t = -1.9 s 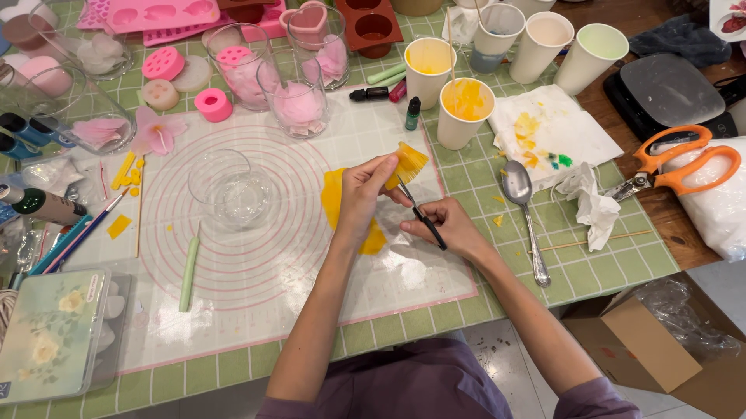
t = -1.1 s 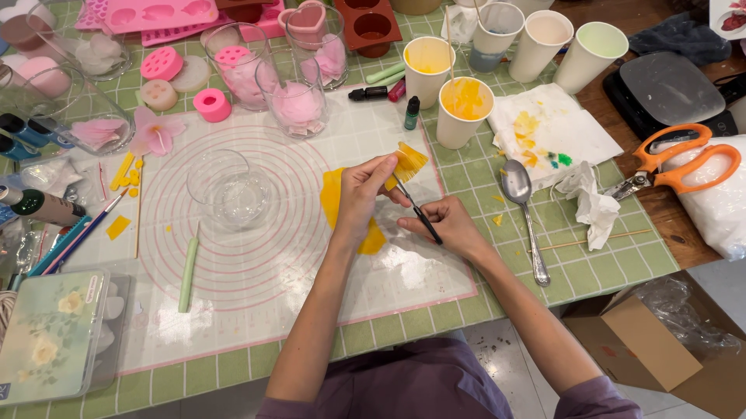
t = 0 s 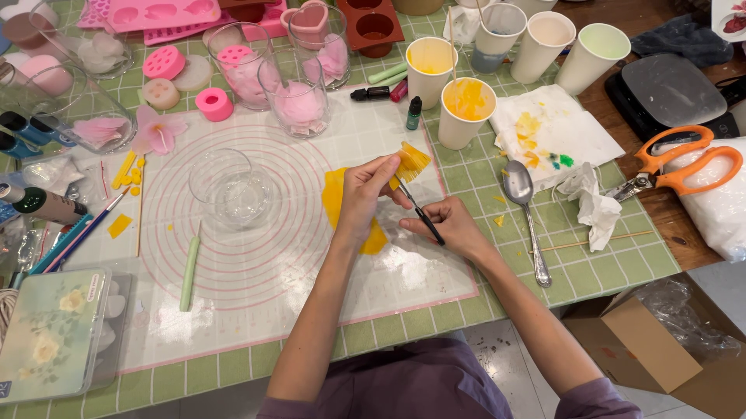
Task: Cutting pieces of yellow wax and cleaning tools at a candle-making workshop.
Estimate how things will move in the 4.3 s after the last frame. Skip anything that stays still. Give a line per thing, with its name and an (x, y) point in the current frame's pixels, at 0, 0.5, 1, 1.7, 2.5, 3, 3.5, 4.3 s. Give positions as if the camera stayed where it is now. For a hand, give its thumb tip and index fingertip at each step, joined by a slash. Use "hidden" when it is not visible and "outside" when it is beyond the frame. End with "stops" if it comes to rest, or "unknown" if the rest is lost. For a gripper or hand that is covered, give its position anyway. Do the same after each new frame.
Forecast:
black-handled scissors: (417, 211) (419, 213) (419, 214) (417, 210) (433, 198) (469, 158) (478, 133) (481, 149)
fringed yellow wax strip: (409, 164) (405, 162) (409, 164) (408, 163) (380, 149) (421, 158) (436, 182) (446, 228)
left hand: (392, 159)/(409, 156) (388, 156)/(406, 153) (392, 160)/(409, 154) (391, 158)/(408, 154) (365, 149)/(383, 136) (417, 169)/(405, 148) (418, 160)/(414, 151) (470, 213)/(475, 212)
right hand: (404, 224)/(432, 238) (404, 229)/(430, 238) (404, 227)/(432, 239) (403, 225)/(428, 239) (410, 214)/(427, 222) (433, 173)/(450, 173) (461, 170)/(477, 154) (474, 198)/(482, 183)

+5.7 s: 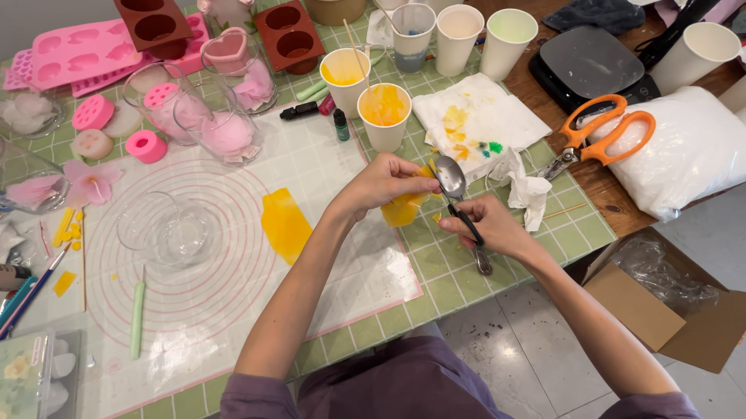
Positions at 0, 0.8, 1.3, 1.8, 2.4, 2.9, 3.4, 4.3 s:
black-handled scissors: (455, 211) (473, 148) (411, 171) (379, 177) (393, 187) (417, 222) stops
fringed yellow wax strip: (407, 203) (393, 186) (371, 191) (330, 221) (349, 201) (375, 183) (386, 183) (389, 179)
left hand: (435, 184)/(437, 188) (406, 150)/(411, 163) (383, 146)/(383, 153) (351, 203)/(349, 181) (342, 187)/(344, 179) (361, 159)/(363, 156) (372, 157)/(373, 152) (399, 172)/(382, 153)
right hand: (441, 223)/(464, 237) (448, 165)/(448, 168) (379, 206)/(394, 191) (345, 205)/(344, 197) (357, 210)/(377, 202) (413, 229)/(398, 245) (401, 248)/(408, 259) (406, 241)/(423, 264)

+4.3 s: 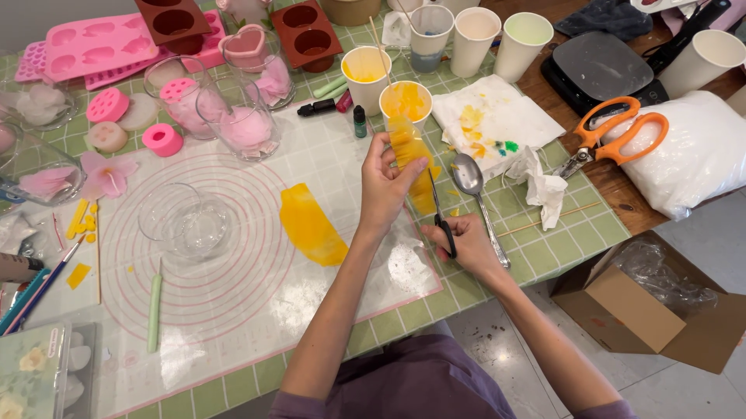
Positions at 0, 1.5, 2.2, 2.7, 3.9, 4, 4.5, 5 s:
black-handled scissors: (439, 216) (448, 213) stops
fringed yellow wax strip: (414, 166) (423, 175) (428, 176) (431, 176) (431, 179) (430, 180) (430, 182) (431, 187)
left hand: (424, 159)/(408, 141) (433, 167)/(417, 148) (435, 163)/(419, 143) (437, 165)/(421, 143) (442, 174)/(424, 149) (441, 174)/(423, 148) (429, 161)/(430, 156) (434, 168)/(437, 163)
right hand: (425, 230)/(441, 253) (436, 227)/(439, 240) (435, 228)/(448, 245) (442, 228)/(449, 244) stops

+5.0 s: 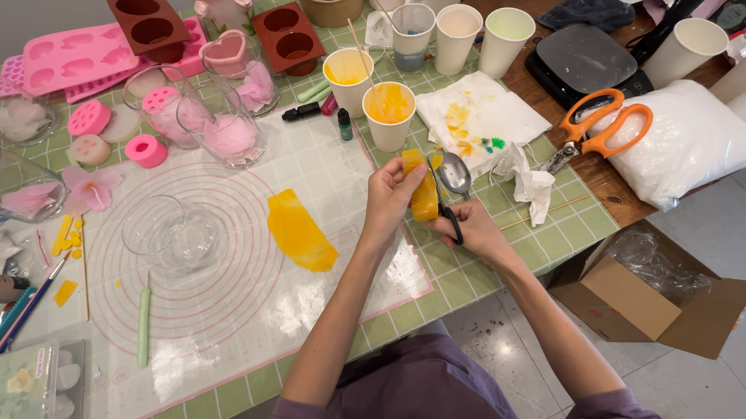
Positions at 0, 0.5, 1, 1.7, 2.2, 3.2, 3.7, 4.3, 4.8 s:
black-handled scissors: (444, 208) (448, 195) (466, 192) (457, 204) (492, 177) (520, 124) (434, 157) (358, 179) (322, 188)
fringed yellow wax strip: (421, 186) (400, 175) (421, 186) (427, 197) (409, 179) (449, 156) (390, 155) (314, 182) (264, 215)
left hand: (422, 167)/(426, 162) (400, 157)/(403, 152) (433, 169)/(437, 163) (445, 183)/(446, 180) (421, 160)/(424, 160) (439, 198)/(446, 161) (377, 176)/(378, 174) (310, 202)/(309, 204) (262, 230)/(258, 220)
right hand: (431, 224)/(439, 237) (453, 192)/(446, 232) (445, 216)/(491, 218) (439, 228)/(485, 219) (476, 196)/(507, 204) (480, 137)/(473, 135) (392, 187)/(394, 175) (327, 211)/(328, 201) (287, 216)/(291, 206)

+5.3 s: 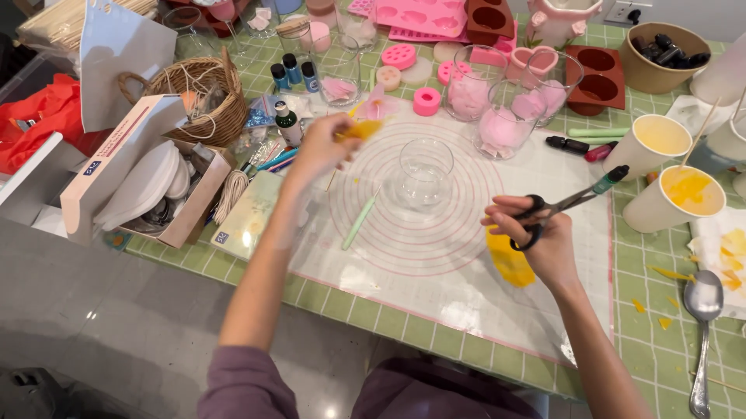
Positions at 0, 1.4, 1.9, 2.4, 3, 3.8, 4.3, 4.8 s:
black-handled scissors: (547, 212) (589, 226) (579, 224) (559, 226) (568, 226) (588, 219) (572, 219) (570, 220)
fringed yellow wax strip: (361, 130) (337, 145) (302, 167) (305, 166) (313, 162) (325, 157) stops
left hand: (359, 141)/(358, 133) (332, 166)/(337, 166) (341, 175)/(343, 172) (343, 179)/(343, 176) (340, 167)/(339, 166) outside/(736, 304) (351, 164)/(349, 150) (345, 171)/(341, 164)
right hand: (499, 217)/(498, 203) (549, 224)/(544, 218) (538, 227)/(533, 221) (522, 234)/(517, 226) (533, 226)/(526, 220) (574, 209)/(545, 214) (554, 211)/(532, 217) (550, 212)/(529, 218)

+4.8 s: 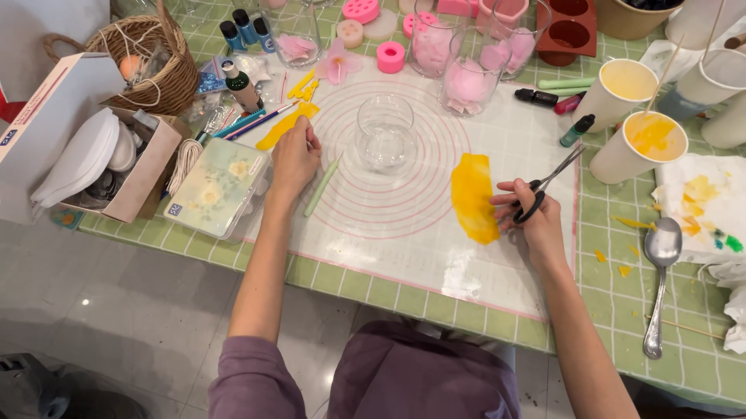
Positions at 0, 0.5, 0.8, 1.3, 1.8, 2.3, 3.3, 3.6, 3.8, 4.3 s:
black-handled scissors: (541, 189) (540, 189) (543, 188) (543, 192) (558, 195) (534, 195) (572, 189) (594, 196) (606, 203) (572, 194)
broad yellow wax sheet: (474, 198) (474, 198) (474, 198) (474, 198) (474, 198) (474, 198) (463, 201) (522, 149) (552, 172) (510, 190)
left hand: (312, 146)/(306, 139) (314, 150)/(318, 130) (312, 150)/(314, 128) (397, 90)/(381, 64) (673, 297)/(695, 283) (463, 163)/(480, 143) (465, 162)/(483, 150) (494, 128)/(503, 101) (498, 170)/(505, 149) (507, 188)/(517, 171)
right hand: (521, 181)/(501, 188) (519, 183)/(499, 188) (524, 182)/(502, 189) (525, 185)/(502, 191) (546, 184)/(516, 189) (517, 186)/(503, 195) (554, 176)/(530, 183) (581, 180)/(560, 170) (576, 184)/(573, 178) (542, 189)/(540, 185)

